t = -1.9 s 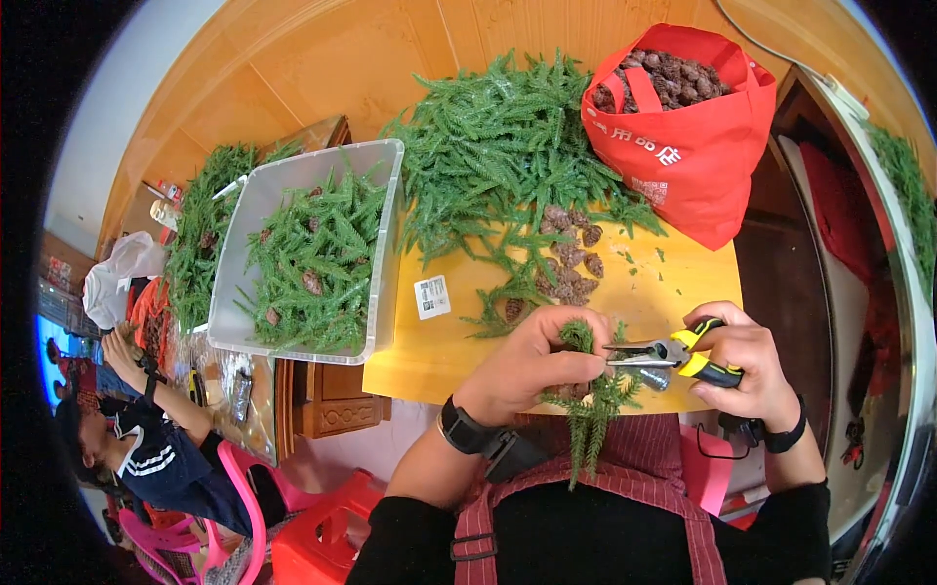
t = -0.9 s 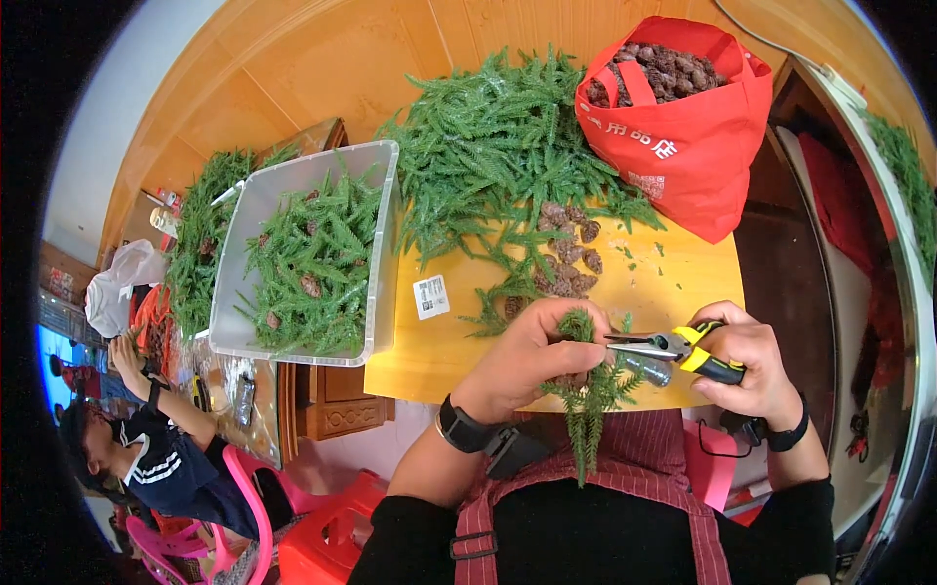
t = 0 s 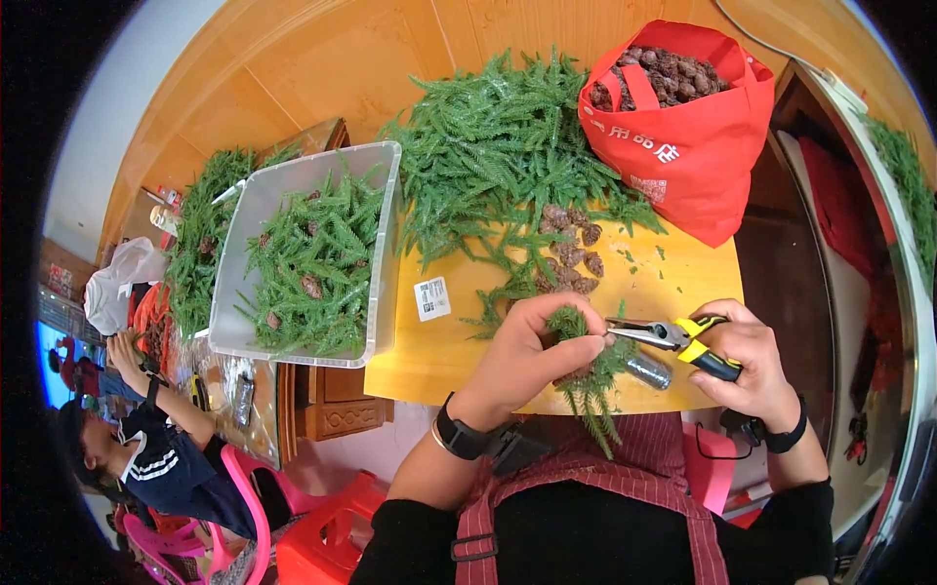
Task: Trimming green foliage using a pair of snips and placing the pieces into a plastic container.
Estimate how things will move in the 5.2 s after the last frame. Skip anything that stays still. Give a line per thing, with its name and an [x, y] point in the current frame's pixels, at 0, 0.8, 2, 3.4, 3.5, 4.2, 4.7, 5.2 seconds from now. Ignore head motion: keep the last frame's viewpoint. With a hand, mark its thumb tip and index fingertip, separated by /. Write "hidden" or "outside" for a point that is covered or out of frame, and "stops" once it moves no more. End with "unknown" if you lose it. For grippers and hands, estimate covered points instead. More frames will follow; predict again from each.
yellow and black pliers: [684, 339] [679, 338] [696, 347] [685, 338] [685, 339] [690, 346] [695, 367] [698, 397]
green sprig with pine cone: [586, 366] [572, 337] [587, 374] [589, 348] [593, 344] [595, 333] [603, 341] [621, 375]
left hand: [601, 344]/[597, 336] [592, 324]/[590, 316] [605, 361]/[599, 358] [602, 347]/[601, 325] [603, 350]/[602, 325] [598, 352]/[597, 329] [595, 366]/[610, 336] [610, 394]/[629, 381]
right hand: [692, 383]/[710, 365] [691, 385]/[712, 371] [703, 365]/[722, 357] [692, 382]/[708, 363] [693, 384]/[709, 365] [697, 385]/[720, 370] [717, 396]/[745, 379] [733, 417]/[724, 409]

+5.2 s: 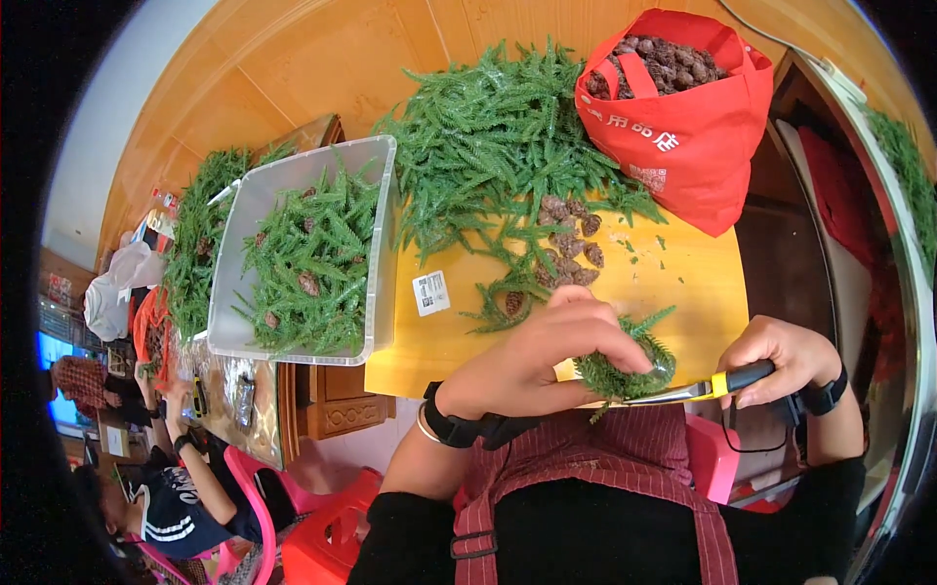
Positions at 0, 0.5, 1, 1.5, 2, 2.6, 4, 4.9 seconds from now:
yellow and black pliers: [703, 389] [711, 390] [711, 375] [710, 363] [698, 336] [691, 332] [694, 301] [687, 325]
green sprig with pine cone: [625, 369] [637, 356] [616, 342] [603, 325] [601, 320] [599, 322] [601, 301] [605, 339]
left hand: [614, 389]/[633, 375] [630, 383]/[635, 366] [613, 373]/[622, 351] [603, 358]/[605, 309] [604, 338]/[606, 303] [599, 336]/[601, 307] [629, 301]/[605, 291] [609, 328]/[598, 315]
right hand: [738, 409]/[729, 401] [750, 375]/[765, 401] [742, 409]/[713, 409] [738, 405]/[718, 398] [713, 393]/[711, 365] [700, 386]/[714, 357] [707, 330]/[718, 320] [691, 381]/[723, 343]

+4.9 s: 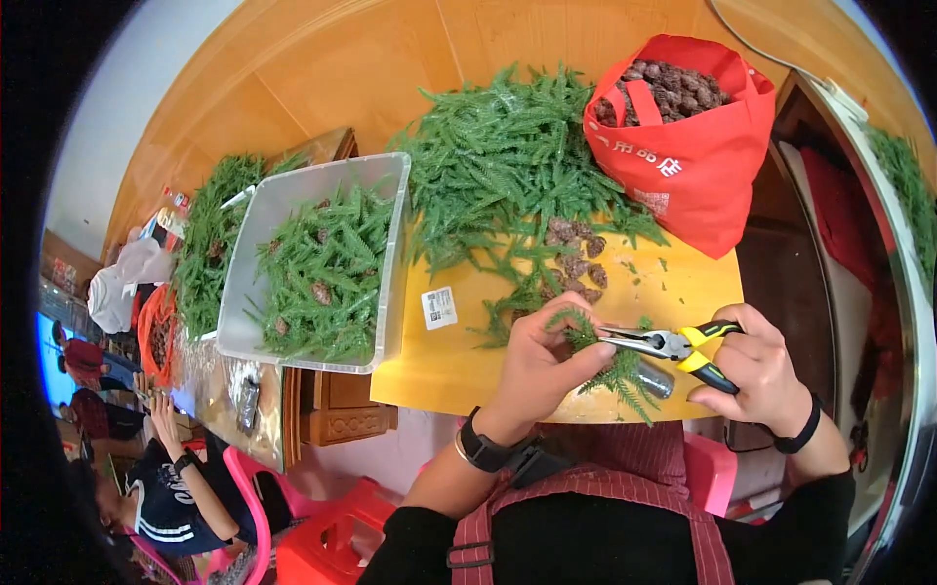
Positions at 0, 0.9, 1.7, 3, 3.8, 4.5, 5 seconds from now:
green sprig with pine cone: [605, 360] [608, 358] [598, 326] [595, 314] [601, 337] stops
left hand: [609, 350]/[599, 337] [608, 350]/[599, 336] [600, 341]/[592, 326] [600, 337]/[591, 331] [595, 332]/[587, 318] stops
right hand: [687, 400]/[719, 364] [690, 391]/[724, 366] [692, 403]/[712, 374] [680, 395]/[705, 369] [708, 396]/[697, 368] [689, 400]/[704, 365] [689, 394]/[707, 369]

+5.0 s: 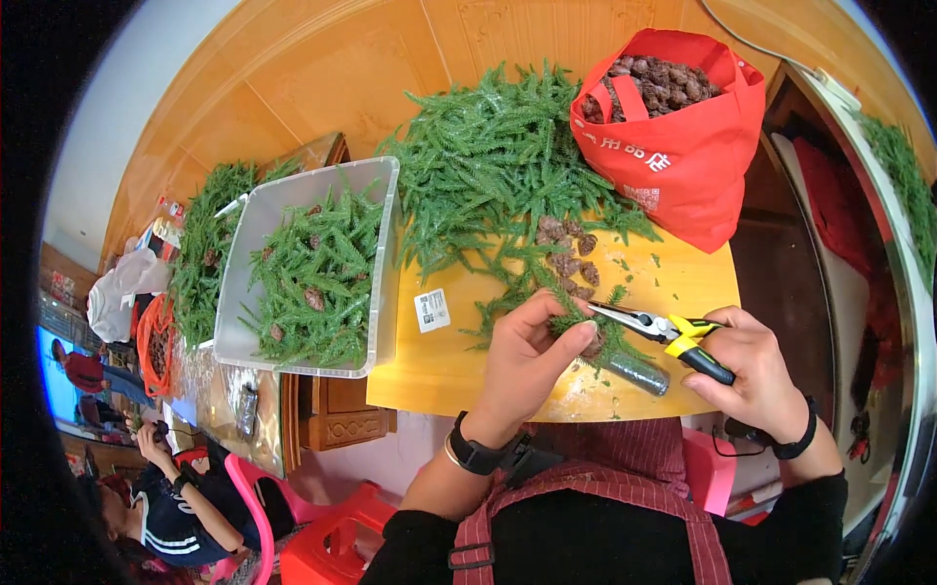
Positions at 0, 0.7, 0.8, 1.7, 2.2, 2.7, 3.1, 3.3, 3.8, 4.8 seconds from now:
yellow and black pliers: [674, 332] [673, 333] [707, 309] [665, 291] stops
green sprig with pine cone: [593, 335] [596, 336] [593, 335] [596, 337] [604, 344] [598, 338] [538, 326] [312, 259] hidden hidden
green sprig with pine cone: [501, 309] [501, 309] [501, 309] [501, 309] [501, 309] [501, 309] [501, 309] [501, 309] [501, 309] [532, 276]
left hand: [587, 328]/[583, 312] [586, 324]/[585, 307] [579, 322]/[581, 306] [570, 311]/[579, 299] [602, 362]/[590, 320] [601, 358]/[587, 314] [533, 350]/[516, 299] [296, 274]/[275, 252] [455, 306]/[449, 262] [506, 293]/[507, 279]
right hand: [686, 390]/[704, 364] [689, 393]/[696, 365] [720, 365]/[697, 346] [630, 380]/[637, 296] [627, 344]/[642, 337] [621, 344]/[645, 347] [648, 357]/[641, 307] [685, 340]/[686, 307] [690, 344]/[692, 330] [693, 365]/[693, 340]

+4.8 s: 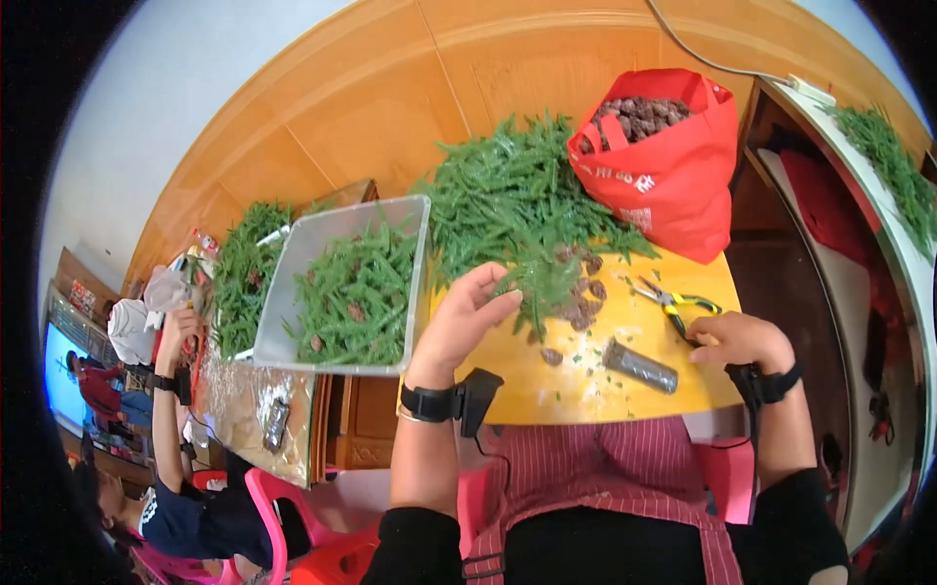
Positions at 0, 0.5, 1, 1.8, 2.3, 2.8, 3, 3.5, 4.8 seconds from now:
green sprig with pine cone: [539, 281] [590, 171] [602, 179] [588, 211] [589, 218] [606, 235] [607, 233] [587, 198] [588, 195]
left hand: [517, 296]/[518, 285] [551, 175]/[562, 164] [600, 234]/[575, 165] [581, 231]/[581, 194] [572, 238]/[576, 206] [592, 251]/[604, 212] [596, 245]/[596, 220] [566, 210]/[552, 207] [581, 213]/[570, 184]
right hand: [695, 358]/[694, 338] [616, 191]/[608, 158] [624, 182]/[625, 168] [608, 212]/[600, 184] [618, 225]/[606, 199] [608, 233]/[595, 201] [607, 228]/[598, 200] [593, 252]/[599, 176] [603, 234]/[597, 175]

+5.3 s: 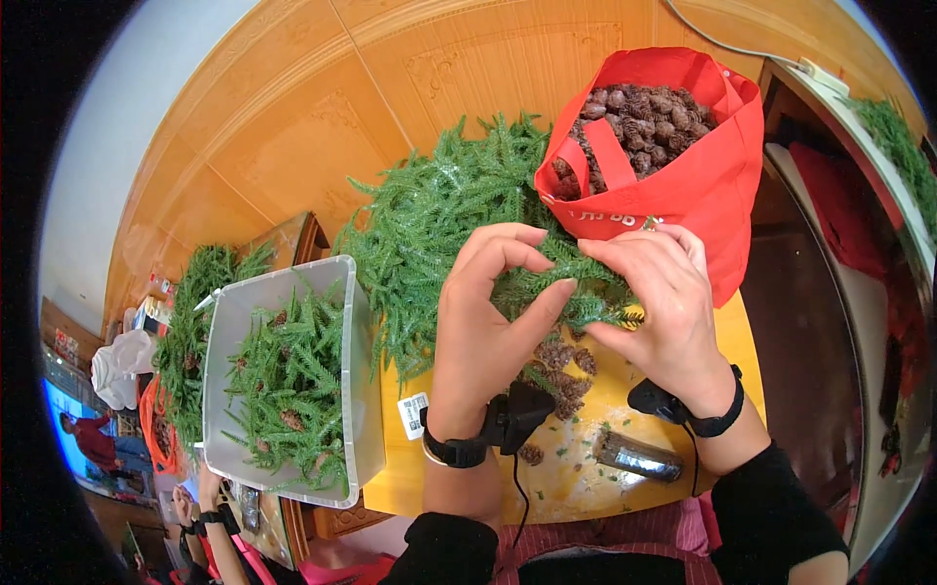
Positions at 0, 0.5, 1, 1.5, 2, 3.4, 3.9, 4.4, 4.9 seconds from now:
green sprig with pine cone: [578, 285] [572, 302] [586, 300] [596, 278] [595, 285] [602, 301] [603, 303] [601, 317] [608, 324]
left hand: [559, 290]/[538, 264] [499, 253]/[532, 241] [544, 265]/[540, 258] [565, 281]/[564, 264] [568, 285]/[569, 276] [571, 286]/[567, 280] [576, 283]/[572, 278] [582, 300]/[574, 294] [589, 319]/[582, 312]
right hand: [600, 324]/[594, 250] [607, 342]/[574, 247] [616, 381]/[581, 256] [613, 295]/[611, 260] [616, 280]/[633, 270] [620, 297]/[619, 279] [636, 295]/[620, 297] [616, 315]/[615, 288] [627, 324]/[625, 300]

